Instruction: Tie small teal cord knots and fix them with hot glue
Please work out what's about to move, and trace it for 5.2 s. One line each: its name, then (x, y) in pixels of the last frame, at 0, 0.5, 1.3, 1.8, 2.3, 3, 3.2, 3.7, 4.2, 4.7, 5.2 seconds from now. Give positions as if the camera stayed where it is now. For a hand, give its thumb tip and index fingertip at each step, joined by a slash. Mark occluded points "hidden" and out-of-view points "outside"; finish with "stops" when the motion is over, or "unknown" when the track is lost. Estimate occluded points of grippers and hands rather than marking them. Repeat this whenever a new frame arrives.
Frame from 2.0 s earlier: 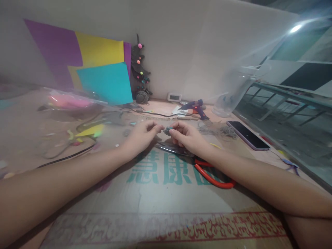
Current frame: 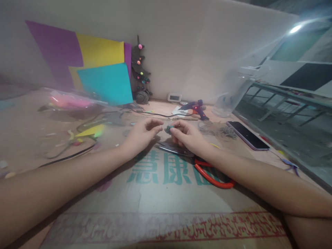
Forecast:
left hand: (163, 127)/(163, 125) (162, 128)/(161, 125) (160, 130)/(161, 126) (157, 126)/(160, 124) (159, 128)/(161, 125) (166, 127)/(165, 131) (167, 131)/(166, 131) (166, 131)/(164, 134) stops

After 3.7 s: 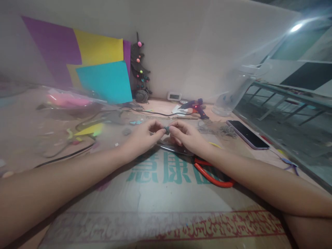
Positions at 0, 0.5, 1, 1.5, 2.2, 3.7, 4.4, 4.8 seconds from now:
small teal knot with twine: (168, 129) (167, 128) (166, 127) (166, 127) (166, 128) (159, 118) stops
blue hot glue gun: (193, 104) (193, 104) (193, 104) (193, 104) (195, 105) (183, 122) stops
left hand: (166, 130)/(164, 133) (166, 129)/(164, 133) (165, 128)/(162, 132) (165, 129)/(163, 131) (165, 130)/(162, 132) (158, 120)/(156, 124) stops
right hand: (167, 129)/(168, 131) (169, 126)/(170, 129) (172, 127)/(173, 129) (174, 124)/(176, 130) (195, 115)/(197, 109) (178, 126)/(183, 128) stops

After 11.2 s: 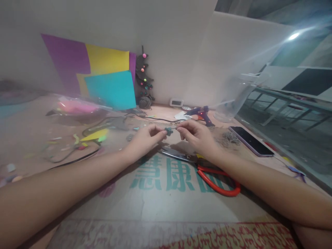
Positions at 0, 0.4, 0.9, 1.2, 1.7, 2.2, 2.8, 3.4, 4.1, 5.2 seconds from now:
small teal knot with twine: (169, 131) (169, 130) (167, 128) (168, 129) (166, 127) (164, 124) (164, 125) (164, 125) (163, 125) (167, 128)
blue hot glue gun: (199, 112) (199, 112) (199, 112) (203, 108) (210, 101) (201, 113) (188, 128) (189, 129) (189, 129) (200, 110)
left hand: (168, 132)/(165, 136) (168, 132)/(165, 136) (166, 130)/(163, 134) (166, 130)/(163, 134) (165, 129)/(162, 133) (162, 126)/(160, 131) (162, 127)/(160, 130) (162, 126)/(160, 130) (162, 125)/(160, 130) (165, 129)/(162, 132)
right hand: (178, 129)/(177, 131) (174, 137)/(173, 138) (207, 130)/(219, 130) unknown

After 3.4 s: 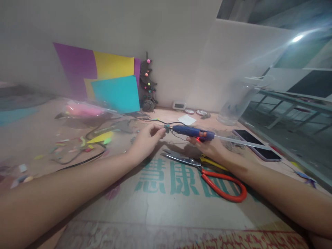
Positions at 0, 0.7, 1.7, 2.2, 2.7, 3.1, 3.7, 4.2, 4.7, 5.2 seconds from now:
small teal knot with twine: (167, 128) (167, 128) (170, 131) (171, 131) (172, 131) (172, 132) (172, 133) (174, 135) (176, 137) (177, 139)
blue hot glue gun: (193, 132) (193, 132) (203, 113) (200, 116) stops
left hand: (165, 129)/(164, 133) (165, 128)/(164, 133) (168, 132)/(165, 135) (169, 134)/(166, 135) (172, 134)/(168, 136) (173, 135)/(168, 137) (173, 136)/(169, 137) (173, 138)/(169, 139) (175, 141)/(174, 142) (175, 141)/(175, 148)
right hand: (188, 137)/(191, 137) (187, 138)/(191, 138) (201, 118)/(203, 120) (200, 123)/(208, 125) (181, 137)/(178, 133) (180, 139)/(174, 136) (179, 142)/(175, 135) (180, 138)/(179, 140) (181, 137)/(181, 137) (182, 138)/(181, 134)

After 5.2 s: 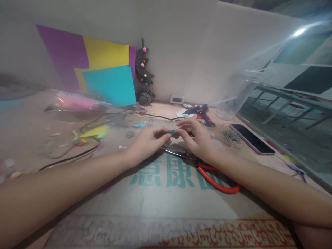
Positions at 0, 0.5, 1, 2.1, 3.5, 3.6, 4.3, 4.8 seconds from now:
right hand: (179, 131)/(177, 128) (204, 102)/(210, 107) (221, 88)/(217, 86) (201, 104)/(202, 114) (179, 133)/(178, 132) (179, 133)/(177, 133) (177, 136)/(175, 138) (179, 135)/(177, 136)

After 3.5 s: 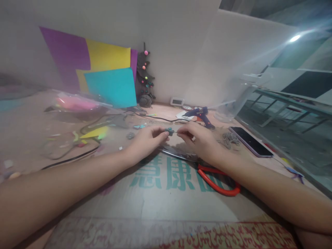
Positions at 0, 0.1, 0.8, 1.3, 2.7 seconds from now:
small teal knot with twine: (170, 131) (170, 131) (172, 135) (174, 137) (174, 139)
left hand: (170, 134)/(169, 138) (170, 134)/(169, 139) (172, 137)/(172, 144) (174, 139)/(174, 144) (172, 141)/(173, 146)

